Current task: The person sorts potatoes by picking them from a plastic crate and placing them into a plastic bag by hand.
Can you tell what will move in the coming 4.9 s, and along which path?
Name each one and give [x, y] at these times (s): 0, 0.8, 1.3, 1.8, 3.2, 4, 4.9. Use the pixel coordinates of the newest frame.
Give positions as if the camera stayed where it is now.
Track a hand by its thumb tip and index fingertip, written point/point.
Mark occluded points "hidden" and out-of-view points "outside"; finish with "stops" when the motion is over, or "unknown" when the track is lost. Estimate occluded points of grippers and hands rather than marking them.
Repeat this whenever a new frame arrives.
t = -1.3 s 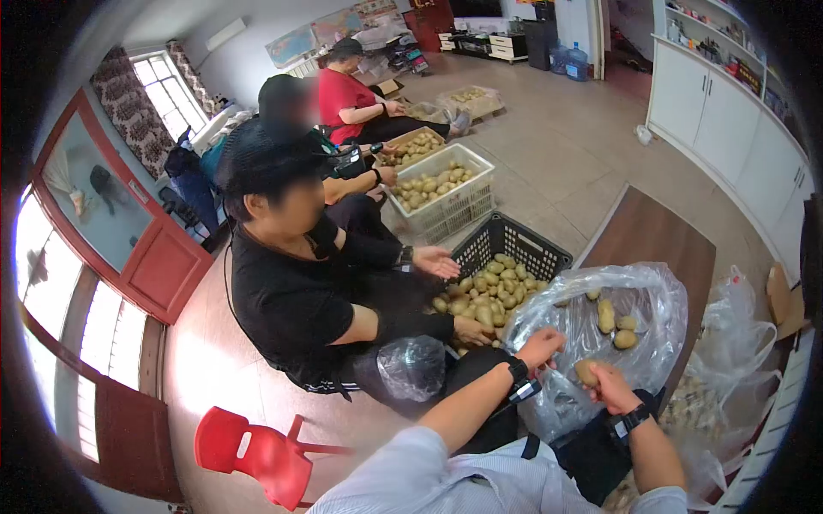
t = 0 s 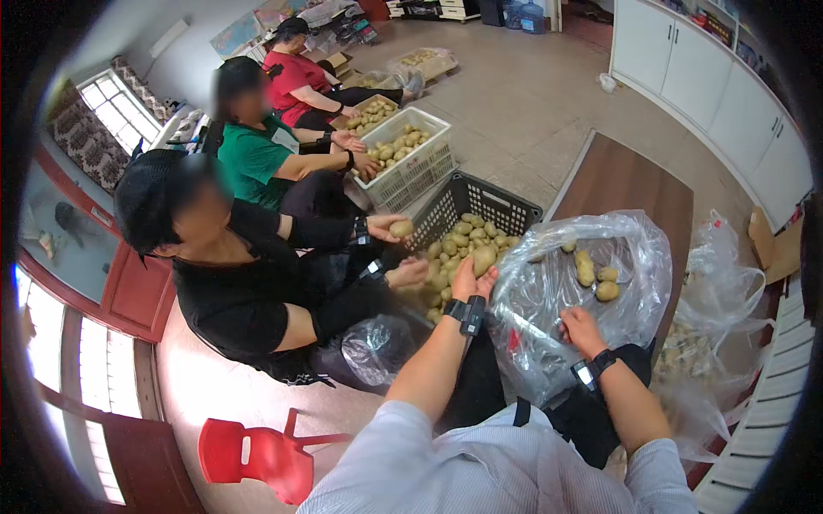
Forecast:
long yellow potato: [584, 267] [584, 267] [584, 262] [584, 264] [563, 307] [535, 297] hidden
left hand: [469, 256]/[478, 254] [465, 273]/[473, 271] [497, 267]/[503, 269] [502, 267]/[507, 271] [501, 271]/[504, 275] [530, 281]/[533, 290] [457, 263]/[462, 265]
right hand: [563, 313]/[561, 321] [586, 295]/[594, 277] [579, 301]/[582, 277] [581, 294]/[586, 269] [563, 317]/[575, 304] [552, 286]/[541, 301] [604, 289]/[611, 274]

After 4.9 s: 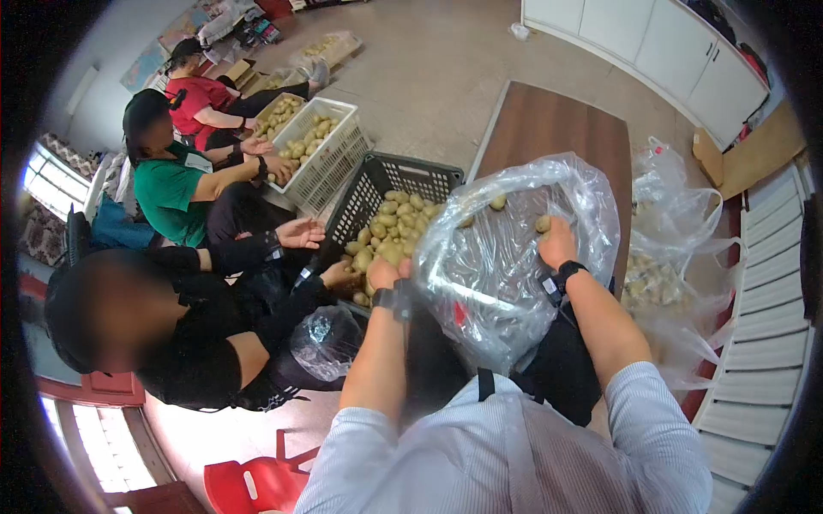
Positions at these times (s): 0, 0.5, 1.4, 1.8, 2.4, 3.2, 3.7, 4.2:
small round potato: [543, 224] [536, 229] [500, 257] [468, 263] [428, 250] hidden hidden hidden
round yellow potato: [536, 251] [536, 251] [536, 251] [536, 251] hidden hidden [519, 276] [513, 280]
left hand: [381, 249]/[388, 249] [387, 248]/[396, 248] [429, 248]/[433, 250] [449, 247]/[456, 254] [415, 241]/[426, 242] [405, 265]/[397, 272] [400, 271]/[392, 272] [398, 254]/[400, 253]
right hand: [545, 240]/[549, 222] [542, 248]/[547, 225] [500, 272]/[507, 252] [469, 271]/[477, 260] [520, 268]/[524, 250] [519, 282]/[519, 265] [515, 281]/[516, 263] [506, 282]/[512, 268]

